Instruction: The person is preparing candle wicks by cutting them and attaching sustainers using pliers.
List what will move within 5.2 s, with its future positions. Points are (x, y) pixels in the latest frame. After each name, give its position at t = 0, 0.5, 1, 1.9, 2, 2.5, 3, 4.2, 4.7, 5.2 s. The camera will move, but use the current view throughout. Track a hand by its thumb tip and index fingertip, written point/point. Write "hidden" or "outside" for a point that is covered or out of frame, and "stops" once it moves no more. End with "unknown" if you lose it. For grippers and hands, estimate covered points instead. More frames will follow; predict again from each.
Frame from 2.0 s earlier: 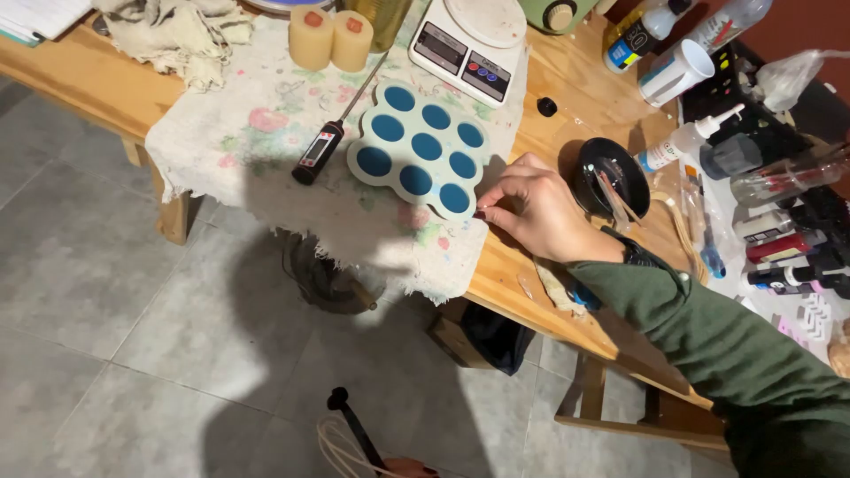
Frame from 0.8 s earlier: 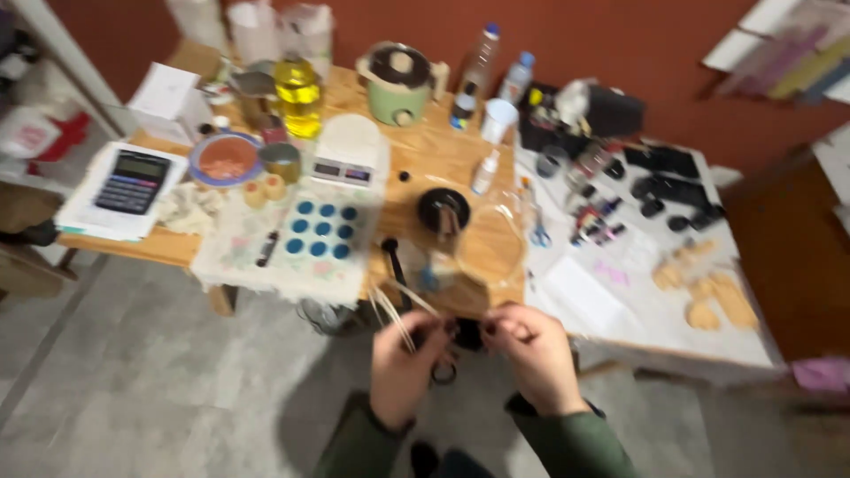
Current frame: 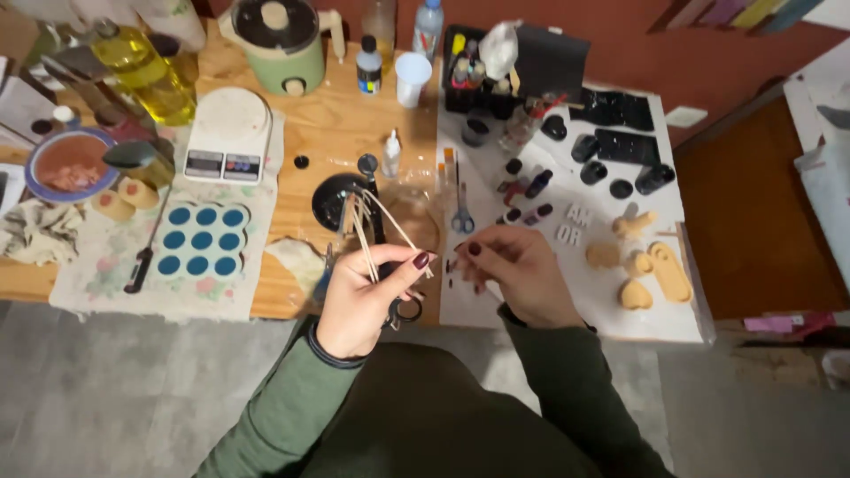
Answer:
black wick trimmer: (379, 232) (368, 181) (350, 178) (454, 222) (481, 225) (515, 256) (510, 257) (521, 266) (399, 158) (374, 171)
looped cream candle wick: (368, 239) (357, 195) (342, 193) (342, 194) (335, 195) (346, 212) (351, 220) (359, 222) (386, 225) (370, 223)
small metal wick sustainer: (458, 247) (420, 226) (410, 225) hidden hidden hidden hidden hidden hidden hidden
left hand: (419, 262)/(425, 256) (410, 225)/(416, 221) (397, 220)/(400, 221) (380, 214)/(386, 209) (375, 221)/(383, 216) (370, 276)/(396, 235) (373, 284)/(400, 252) (377, 288)/(411, 253) (396, 285)/(422, 259) (386, 265)/(403, 253)
right hand: (470, 258)/(462, 257) (427, 234)/(419, 234) (420, 233)/(414, 237) (489, 261)/(486, 253) (525, 249)/(511, 255) (574, 226)/(573, 243) (588, 225)/(574, 221) (617, 249)/(622, 221) (442, 221)/(448, 220) (444, 228)/(455, 218)

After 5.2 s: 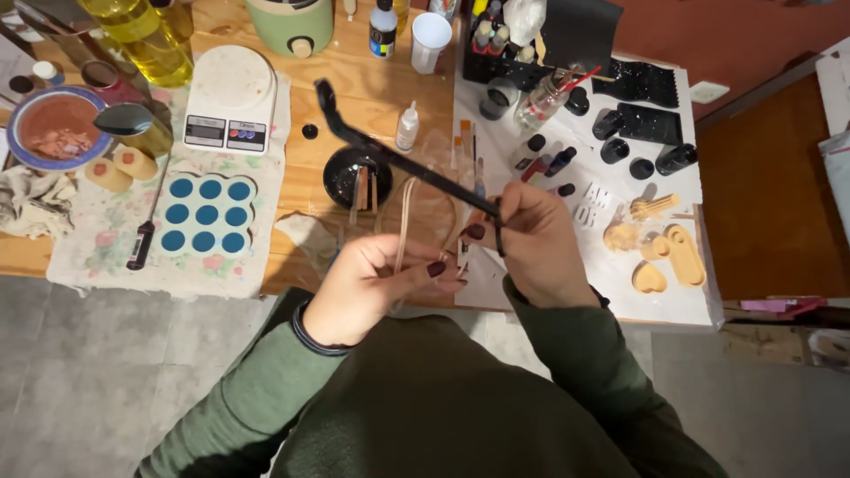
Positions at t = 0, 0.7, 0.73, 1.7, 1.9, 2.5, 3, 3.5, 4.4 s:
black wick trimmer: (414, 170) (393, 190) (393, 190) (561, 273) (559, 269) (563, 268) (559, 269) (562, 272) (644, 218)
looped cream candle wick: (409, 228) (412, 227) (412, 227) (409, 242) (415, 242) (421, 248) (423, 248) (417, 248) (391, 216)
left hand: (427, 274)/(445, 261) (430, 270)/(447, 258) (430, 271)/(447, 258) (430, 296)/(454, 264) (436, 305)/(461, 268) (438, 311)/(466, 274) (437, 314)/(468, 280) (434, 312)/(464, 279) (441, 279)/(462, 260)
right hand: (489, 235)/(504, 226) (471, 237)/(492, 232) (472, 239)/(491, 233) (679, 270)/(645, 257) (658, 267)/(629, 255) (679, 253)/(610, 238) (660, 234)/(605, 225) (665, 265)/(673, 247) (664, 290)/(590, 265)

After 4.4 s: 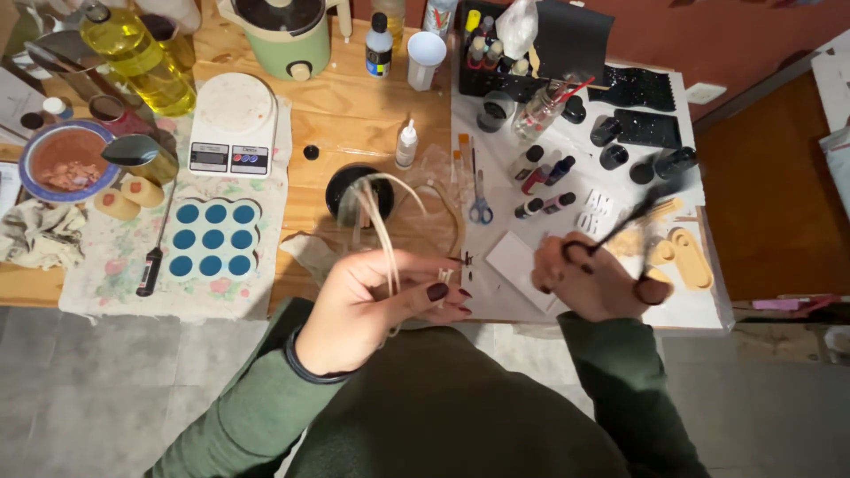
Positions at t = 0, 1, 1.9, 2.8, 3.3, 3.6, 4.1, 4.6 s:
black wick trimmer: (635, 226) (534, 191) (511, 147) (526, 149) (469, 211) (425, 202) (413, 208) (409, 215)
looped cream candle wick: (382, 234) (402, 250) (388, 247) stops
left hand: (433, 294)/(454, 274) (382, 300)/(408, 278) (395, 261)/(408, 243) (407, 267)/(415, 247) (436, 282)/(442, 267) stops
right hand: (658, 297)/(585, 274) (475, 233)/(484, 222) (519, 181)/(518, 169) (535, 183)/(543, 165) (466, 245)/(460, 243) (455, 248)/(453, 226) (455, 248)/(458, 223) (452, 253)/(454, 231)

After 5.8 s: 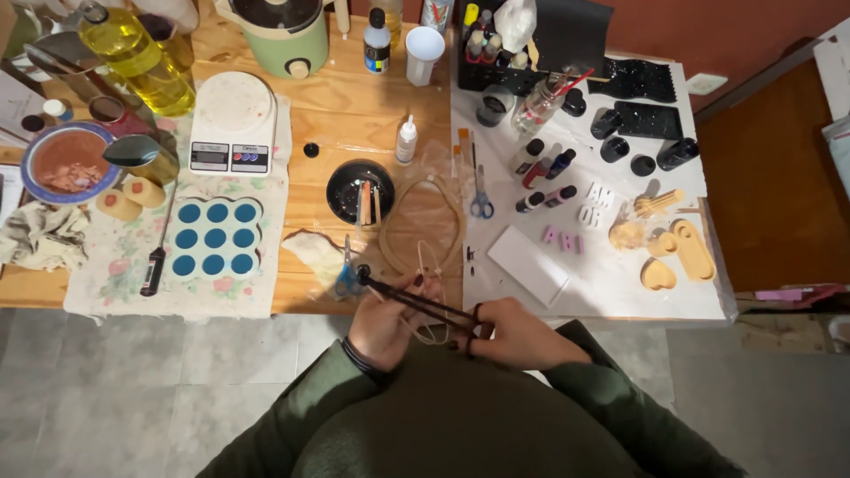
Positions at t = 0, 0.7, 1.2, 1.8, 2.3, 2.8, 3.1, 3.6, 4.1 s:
black wick trimmer: (422, 304) (433, 292) (574, 292) (552, 301) (554, 301) (558, 298) (564, 297) (564, 297) (592, 250)
looped cream candle wick: (422, 292) (395, 253) (405, 262) (407, 269) (408, 270) (413, 268) (417, 264) (418, 256) (397, 259)
left hand: (412, 287)/(422, 274) (425, 277)/(430, 258) (440, 310)/(453, 273) (436, 336)/(458, 305) (440, 338)/(462, 306) (443, 337)/(470, 306) (446, 339)/(475, 300) (446, 341)/(475, 302) (437, 330)/(466, 292)
right hand: (468, 346)/(460, 333) (481, 316)/(476, 291) (652, 307)/(608, 279) (650, 299)/(587, 273) (637, 292)/(608, 285) (650, 291)/(620, 283) (652, 295)/(627, 286) (658, 291)/(626, 287) (620, 254)/(599, 247)

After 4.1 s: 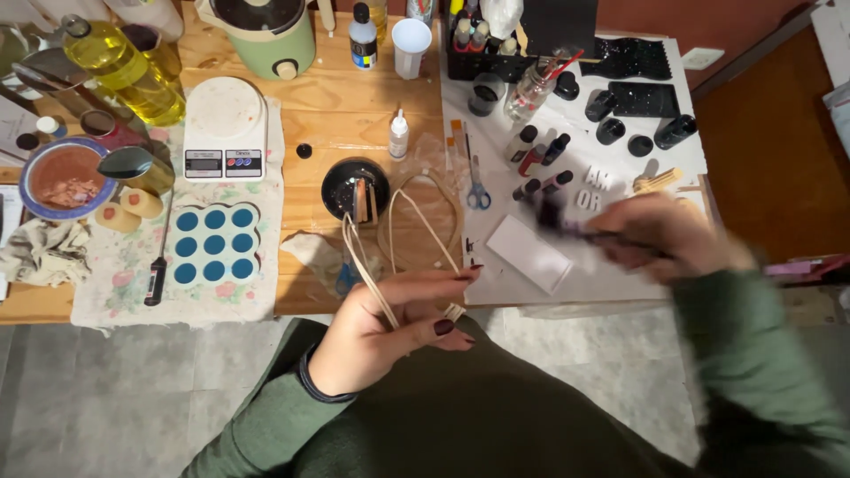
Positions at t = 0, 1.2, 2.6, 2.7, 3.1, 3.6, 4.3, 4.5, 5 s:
black wick trimmer: (591, 235) (434, 175) (551, 275) (549, 274) (544, 280) (540, 282) (558, 281) (576, 237) (426, 189)
left hand: (437, 327)/(463, 288) (428, 295)/(424, 253) (429, 314)/(435, 271) (428, 316)/(438, 276) (437, 329)/(454, 289) (439, 331)/(456, 292) (436, 328)/(452, 277) (435, 317)/(448, 271) (448, 335)/(438, 315)
right hand: (619, 237)/(598, 231) (456, 244)/(457, 251) (641, 296)/(607, 266) (641, 299)/(609, 265) (630, 289)/(607, 260) (626, 293)/(605, 261) (634, 293)/(608, 268) (610, 263)/(571, 246) (455, 235)/(434, 249)

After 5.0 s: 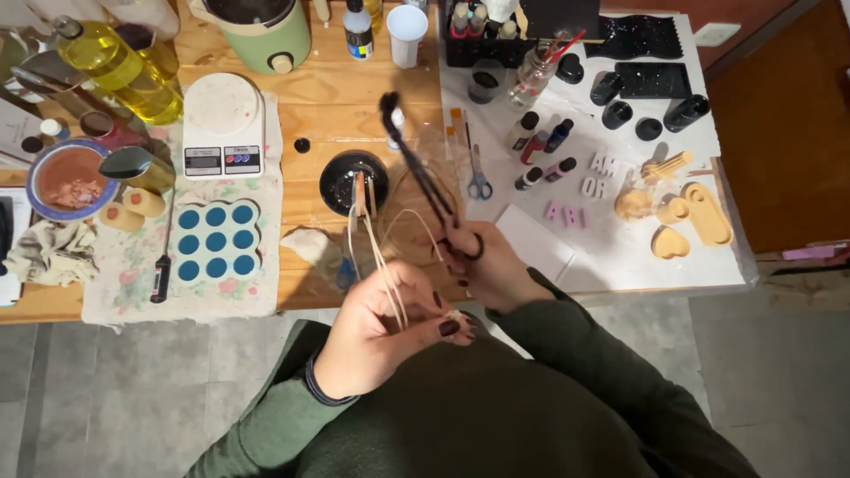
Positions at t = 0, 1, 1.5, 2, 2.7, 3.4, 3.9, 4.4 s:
black wick trimmer: (422, 179) (438, 163) (426, 178) (403, 203) (550, 241) (542, 254) (539, 254) (537, 260)
looped cream candle wick: (392, 259) (383, 240) (384, 240) (386, 234) (376, 246) stops
left hand: (441, 327)/(430, 307) (405, 301)/(381, 290) (408, 303)/(381, 289) (412, 302)/(387, 288) (407, 305)/(386, 293) (414, 313)/(397, 281) stops
right hand: (452, 226)/(431, 240) (457, 249)/(457, 259) (446, 256)/(454, 264) (434, 264)/(432, 254) (611, 256)/(572, 228) (633, 249)/(586, 240) (618, 269)/(601, 245) (628, 266)/(617, 258)

